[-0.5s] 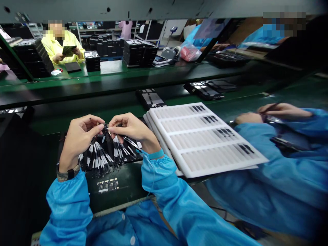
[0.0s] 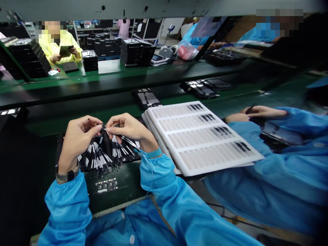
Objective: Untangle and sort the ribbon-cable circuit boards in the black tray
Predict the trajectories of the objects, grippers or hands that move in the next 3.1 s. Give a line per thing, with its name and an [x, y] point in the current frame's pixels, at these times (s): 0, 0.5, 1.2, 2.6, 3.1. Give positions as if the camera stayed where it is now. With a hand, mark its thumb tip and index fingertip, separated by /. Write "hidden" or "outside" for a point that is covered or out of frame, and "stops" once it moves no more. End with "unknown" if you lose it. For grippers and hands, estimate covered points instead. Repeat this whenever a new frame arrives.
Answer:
bunch of ribbon-cable circuit boards: [112, 133] [112, 133] [115, 133] [187, 96] [184, 102]
right hand: [105, 132]/[108, 132] [106, 134]/[109, 132] [108, 132]/[110, 132] [180, 91]/[183, 90] [177, 94]/[183, 94]

